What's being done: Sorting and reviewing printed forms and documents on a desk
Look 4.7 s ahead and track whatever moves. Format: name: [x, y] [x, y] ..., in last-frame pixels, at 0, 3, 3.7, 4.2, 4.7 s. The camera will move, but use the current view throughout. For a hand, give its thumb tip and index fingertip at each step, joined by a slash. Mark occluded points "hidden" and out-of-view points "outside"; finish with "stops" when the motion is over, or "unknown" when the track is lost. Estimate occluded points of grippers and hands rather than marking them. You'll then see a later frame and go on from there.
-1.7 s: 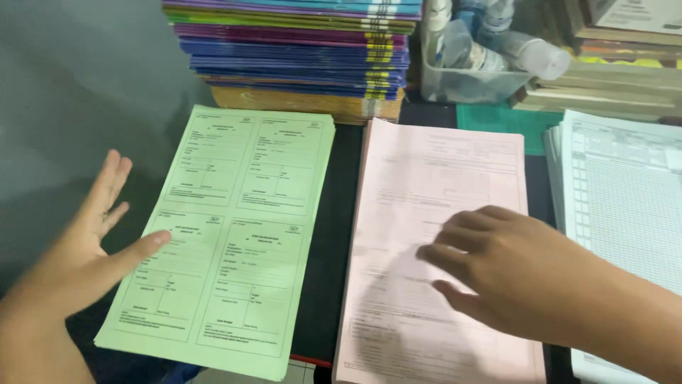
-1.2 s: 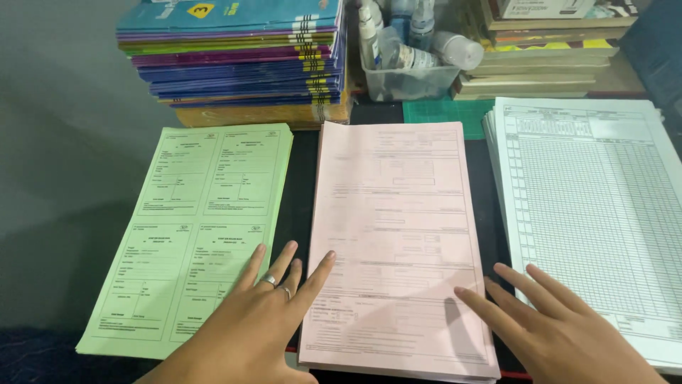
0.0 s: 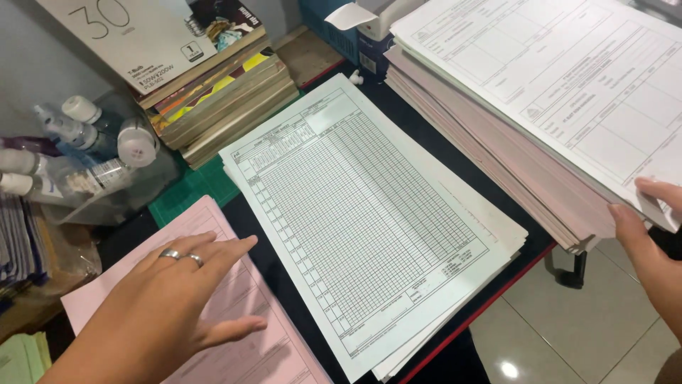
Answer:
white form sheet with two tables: [575, 80] hidden [553, 97] [371, 198] [368, 215]
left hand: [258, 330]/[250, 246] [260, 319]/[254, 257] [309, 304]/[303, 255] [297, 276]/[301, 260] [298, 273]/[296, 243]

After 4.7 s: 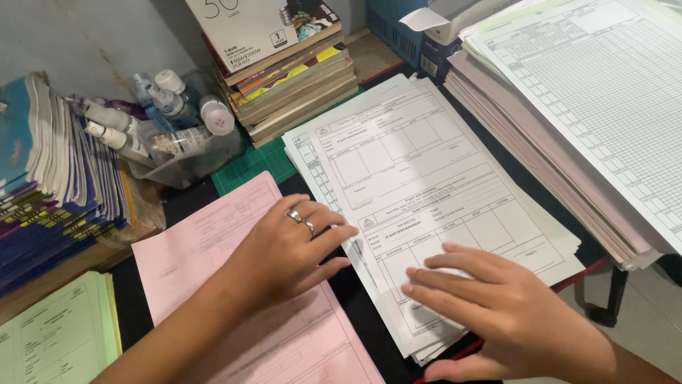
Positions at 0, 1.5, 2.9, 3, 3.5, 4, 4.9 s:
white form sheet with two tables: [434, 206] [429, 204] [418, 210] [418, 209] [416, 206] [419, 208] [424, 199]
left hand: [351, 260]/[353, 230] [329, 221]/[296, 121] [329, 219]/[298, 131] stops
right hand: [420, 371]/[407, 291] [512, 320]/[510, 211] [512, 300]/[494, 209] [510, 295]/[497, 204] [507, 270]/[514, 208] [513, 262]/[518, 212] [521, 305]/[529, 206]

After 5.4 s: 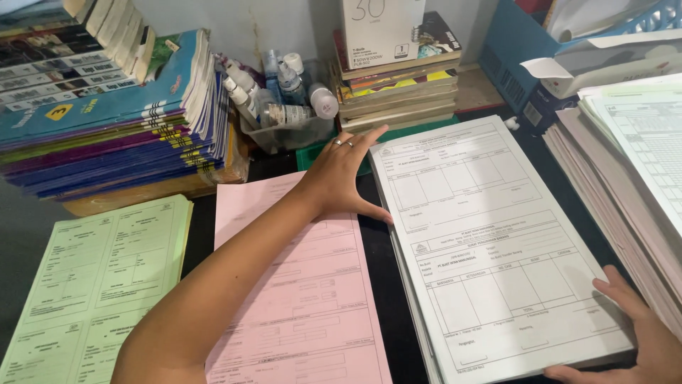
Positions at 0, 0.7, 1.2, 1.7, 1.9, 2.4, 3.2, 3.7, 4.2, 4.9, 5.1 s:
white form sheet with two tables: [490, 235] [486, 239] [486, 238] [478, 250] [483, 251] [480, 253] [482, 245] stops
stack of white and pale blue forms: [487, 240] [482, 244] [482, 244] [473, 255] [478, 255] [475, 257] [477, 250] stops
left hand: [389, 225]/[386, 128] [388, 222]/[387, 130] [389, 222]/[389, 133] [526, 238]/[544, 182] [569, 251]/[565, 211] [575, 249]/[567, 214] [381, 139]/[395, 128] [384, 142]/[395, 127] [384, 145]/[395, 129] [386, 147]/[393, 134] [385, 145]/[392, 135]
right hand: outside/[589, 278] [537, 367]/[602, 291] [534, 373]/[587, 282] [527, 375]/[587, 284] [529, 375]/[589, 285] [527, 377]/[593, 289] [530, 376]/[591, 286] stops

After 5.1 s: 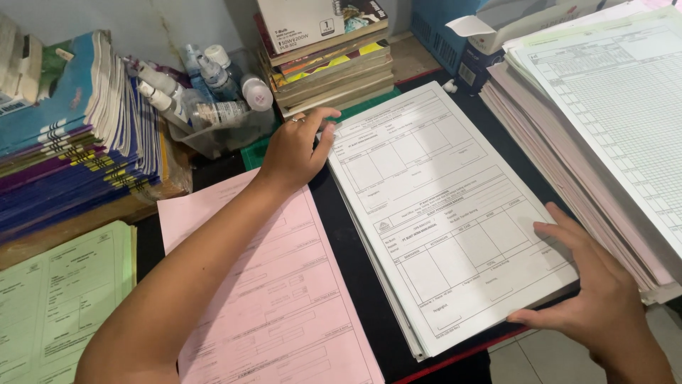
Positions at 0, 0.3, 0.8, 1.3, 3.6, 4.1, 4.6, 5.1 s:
pale blue grid form sheet: [620, 123] [620, 123] [620, 123] [620, 123] [603, 185] [456, 206] [440, 214] [438, 214]
left hand: [331, 128]/[337, 116] [324, 128]/[337, 116] [313, 126]/[332, 110] [322, 128]/[330, 105] [328, 134]/[334, 114] [321, 138]/[333, 114] [345, 143]/[333, 113] [322, 136]/[328, 117]
right hand: [506, 322]/[539, 229] [504, 319]/[539, 229] [504, 318]/[537, 229] [504, 318]/[537, 229] [616, 371]/[593, 309] [483, 313]/[454, 300] [439, 367]/[451, 307] [509, 317]/[539, 241]

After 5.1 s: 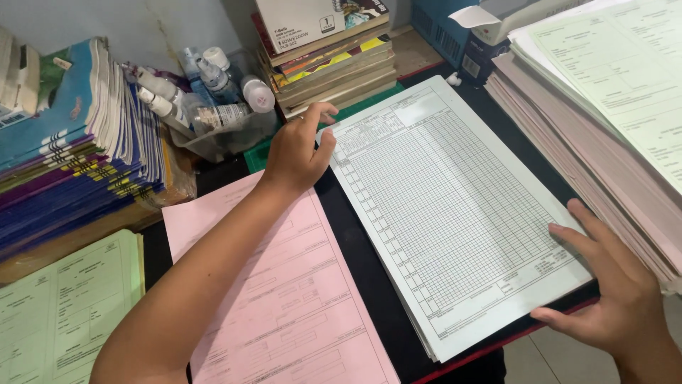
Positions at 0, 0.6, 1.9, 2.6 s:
pale blue grid form sheet: [450, 207] [452, 206] [429, 221] [429, 221]
green four-panel form sheet: [627, 75] [627, 75] outside [671, 166]
stack of white and pale blue forms: [447, 214] [449, 212] [428, 228] [428, 228]
left hand: [328, 132]/[333, 113] [325, 136]/[333, 110] [410, 122]/[445, 102] [525, 182]/[522, 154]
right hand: [526, 309]/[555, 231] [527, 307]/[558, 227] outside [591, 319]/[593, 288]

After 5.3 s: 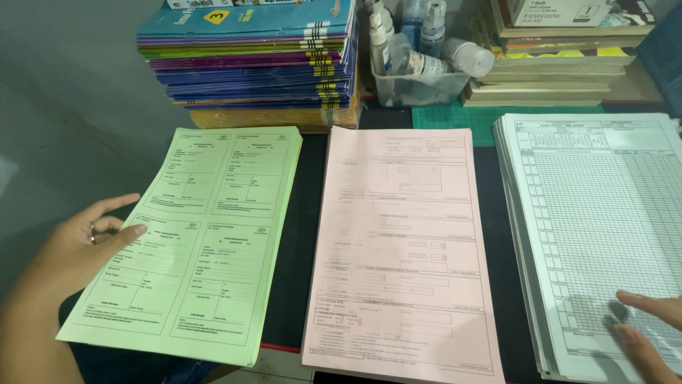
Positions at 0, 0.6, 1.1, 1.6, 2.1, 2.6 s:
green four-panel form sheet: [200, 235] [212, 220] stops
left hand: [141, 227]/[138, 197] [128, 281]/[113, 232] [290, 354]/[268, 251] [333, 323]/[340, 281] [361, 327]/[368, 309] [338, 158]/[343, 136]
right hand: [641, 335]/[622, 295] [625, 339]/[628, 301] [671, 359]/outside outside outside outside

